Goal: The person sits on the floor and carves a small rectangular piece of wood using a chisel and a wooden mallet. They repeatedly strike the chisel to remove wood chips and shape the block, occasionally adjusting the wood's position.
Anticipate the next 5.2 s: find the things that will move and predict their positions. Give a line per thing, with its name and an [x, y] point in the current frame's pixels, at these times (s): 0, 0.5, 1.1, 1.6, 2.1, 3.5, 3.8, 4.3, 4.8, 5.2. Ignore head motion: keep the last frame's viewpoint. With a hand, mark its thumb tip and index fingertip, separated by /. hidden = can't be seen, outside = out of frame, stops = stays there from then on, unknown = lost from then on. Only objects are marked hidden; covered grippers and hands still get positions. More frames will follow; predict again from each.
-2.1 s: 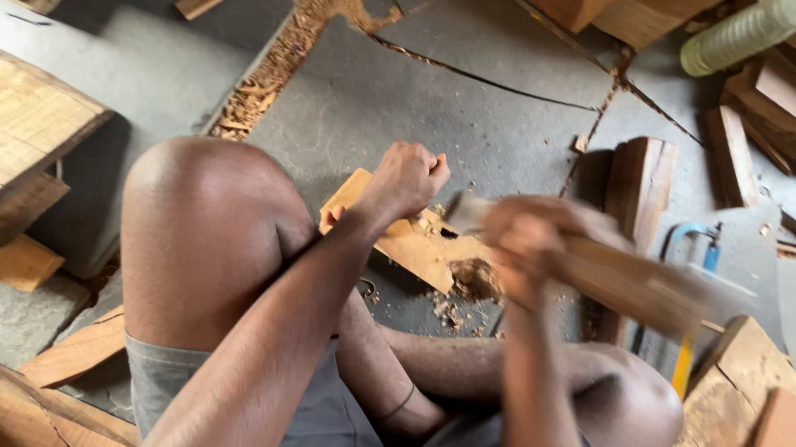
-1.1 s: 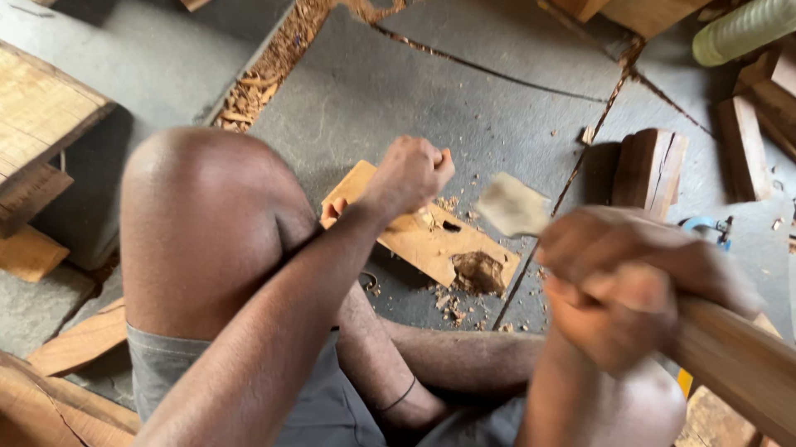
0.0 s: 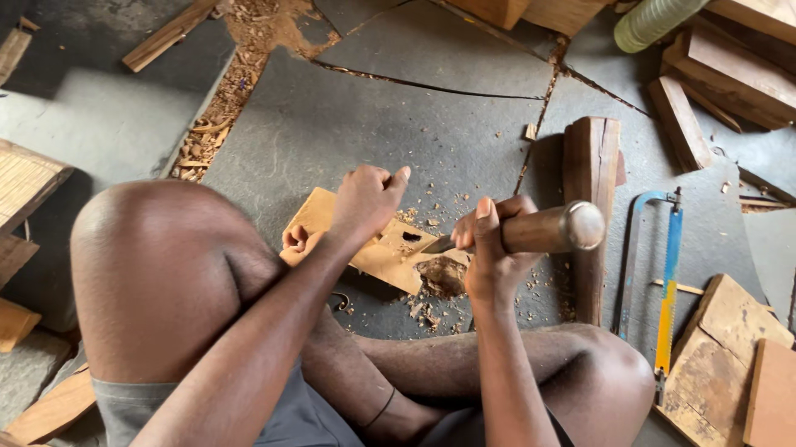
wide chisel with wooden handle: [510, 233] [488, 212] [460, 218] [474, 220] [467, 209] [463, 237] [507, 242] [520, 240] [498, 246] [519, 253]
small wooden peg: hidden hidden hidden hidden hidden [381, 222] [384, 235] stops
left hand: [407, 170]/[384, 205] [398, 173]/[385, 210] [394, 163]/[384, 189] [524, 248]/[532, 208] [500, 240]/[495, 209] [389, 241]/[389, 217] [375, 250]/[390, 225] [376, 245]/[384, 219] [374, 250]/[382, 223] [362, 248]/[384, 225]
right hand: [483, 203]/[492, 220] [457, 184]/[472, 188] [434, 193]/[457, 196] [404, 267]/[434, 203] [441, 162]/[455, 185] [430, 243]/[442, 213] [475, 210]/[483, 219] [506, 206]/[510, 225] [483, 217]/[488, 228] [510, 221]/[513, 237]

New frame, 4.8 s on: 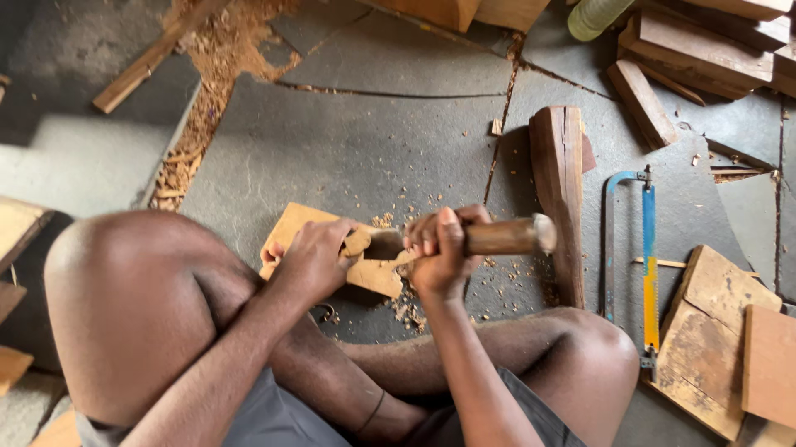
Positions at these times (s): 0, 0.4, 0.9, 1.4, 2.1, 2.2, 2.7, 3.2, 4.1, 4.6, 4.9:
wide chisel with wooden handle: [463, 238] [480, 243] [460, 236] [480, 236] [472, 249] [492, 245] [473, 245] [496, 240] [452, 226] [483, 237] [462, 234]
small wooden peg: [356, 243] [355, 246] [352, 249] [373, 255] [367, 266] [366, 259] [367, 255] [367, 258] [364, 249] [354, 252] [351, 248]
left hand: [351, 257]/[356, 231] [338, 256]/[358, 232] [343, 257]/[354, 235] [366, 277]/[362, 252] [341, 276]/[355, 251] [343, 274]/[351, 251] [344, 273]/[352, 242] [345, 268]/[352, 247] [341, 266]/[350, 248] [344, 264]/[339, 241] [337, 265]/[338, 244]
right hand: [444, 212]/[452, 223] [467, 212]/[474, 228] [416, 211]/[424, 221] [437, 218]/[441, 227] [434, 226]/[436, 248] [450, 224]/[451, 245] [430, 228]/[436, 243] [454, 223]/[458, 239] [412, 206]/[417, 232] [441, 221]/[445, 233] [420, 220]/[425, 236]

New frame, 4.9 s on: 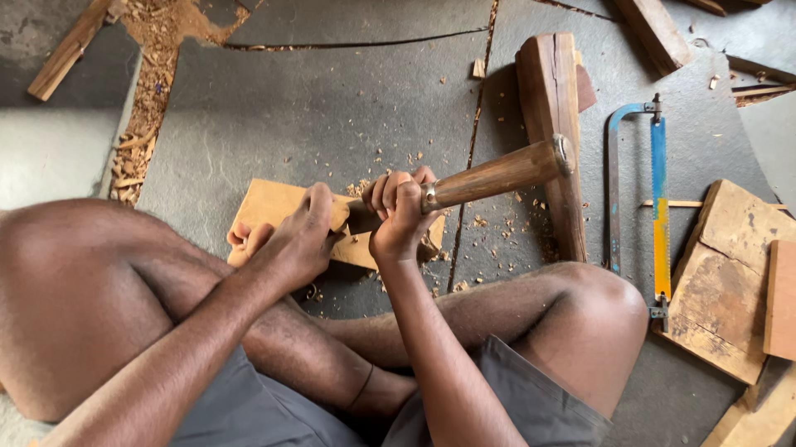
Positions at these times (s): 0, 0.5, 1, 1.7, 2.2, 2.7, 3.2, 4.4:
wide chisel with wooden handle: [448, 192] [433, 172] [475, 189] [435, 179] [447, 206] [428, 188] [497, 205] [465, 144]
small wooden peg: [338, 215] [344, 213] [344, 216] [333, 212] [335, 210] [349, 208] [351, 219] [352, 206]
left hand: [326, 233]/[323, 212] [321, 235]/[329, 212] [336, 233]/[326, 209] [323, 236]/[322, 210] [333, 232]/[320, 201] [338, 227]/[335, 198] [343, 209]/[340, 200] [381, 173]/[349, 194]
right hand: [402, 180]/[409, 197] [391, 160]/[398, 182] [432, 176]/[431, 199] [392, 171]/[396, 190] [401, 185]/[407, 203] [388, 177]/[391, 187] [453, 182]/[452, 200] [428, 153]/[440, 145]

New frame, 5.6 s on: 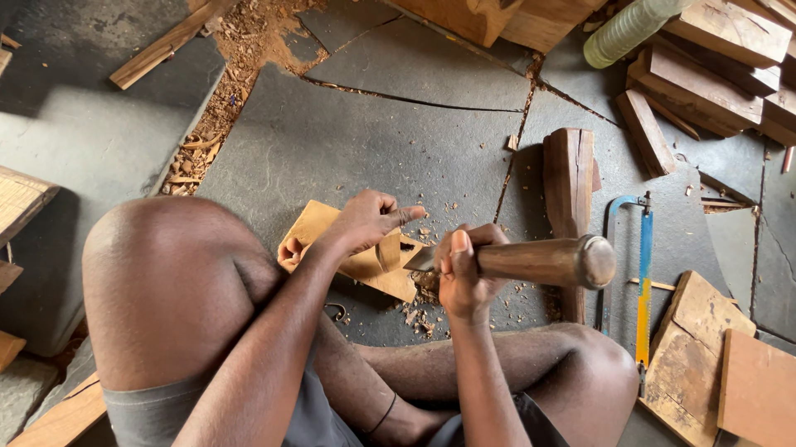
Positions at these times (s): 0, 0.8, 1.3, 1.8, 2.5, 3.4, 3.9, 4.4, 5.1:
wide chisel with wooden handle: [498, 261] [550, 208] [570, 215] [479, 208] [479, 217] [392, 184] [365, 161] [381, 151] [433, 196]
small wooden peg: [389, 246] [384, 241] [395, 243] [410, 242] [399, 240] [401, 252] [402, 258] [436, 250] hidden
left hand: [420, 211]/[381, 231] [358, 231]/[361, 220] [370, 238]/[382, 223] [410, 244]/[414, 212] [396, 252]/[403, 226] [409, 219]/[409, 214] [381, 177]/[387, 189] [392, 176]/[396, 190] [434, 214]/[415, 229]
right hand: [461, 239]/[462, 255] [521, 206]/[559, 183] [540, 205]/[574, 208] [463, 218]/[493, 180] [441, 211]/[456, 209] [397, 232]/[423, 185] [393, 272]/[399, 236] [429, 259]/[431, 228] [428, 202]/[438, 175]

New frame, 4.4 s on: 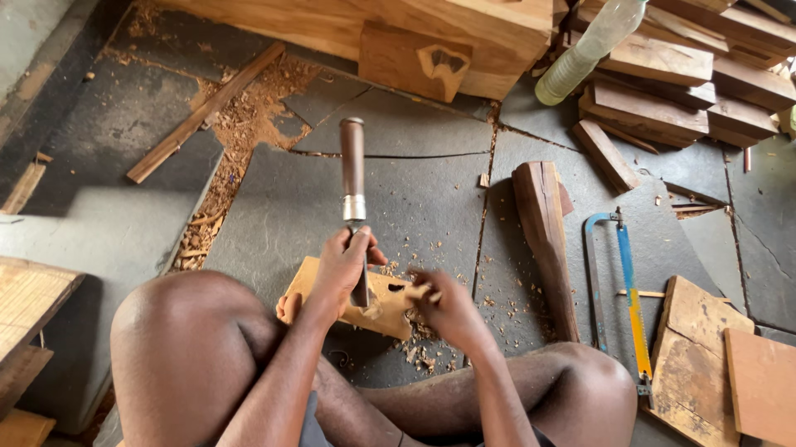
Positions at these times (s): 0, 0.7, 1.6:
wide chisel with wooden handle: [354, 211] [407, 243] [445, 233]
left hand: [367, 232]/[373, 244] [410, 259]/[396, 277] [416, 294]/[414, 254]
right hand: [412, 302]/[411, 273] [404, 249]/[411, 224] [435, 267]/[456, 235]

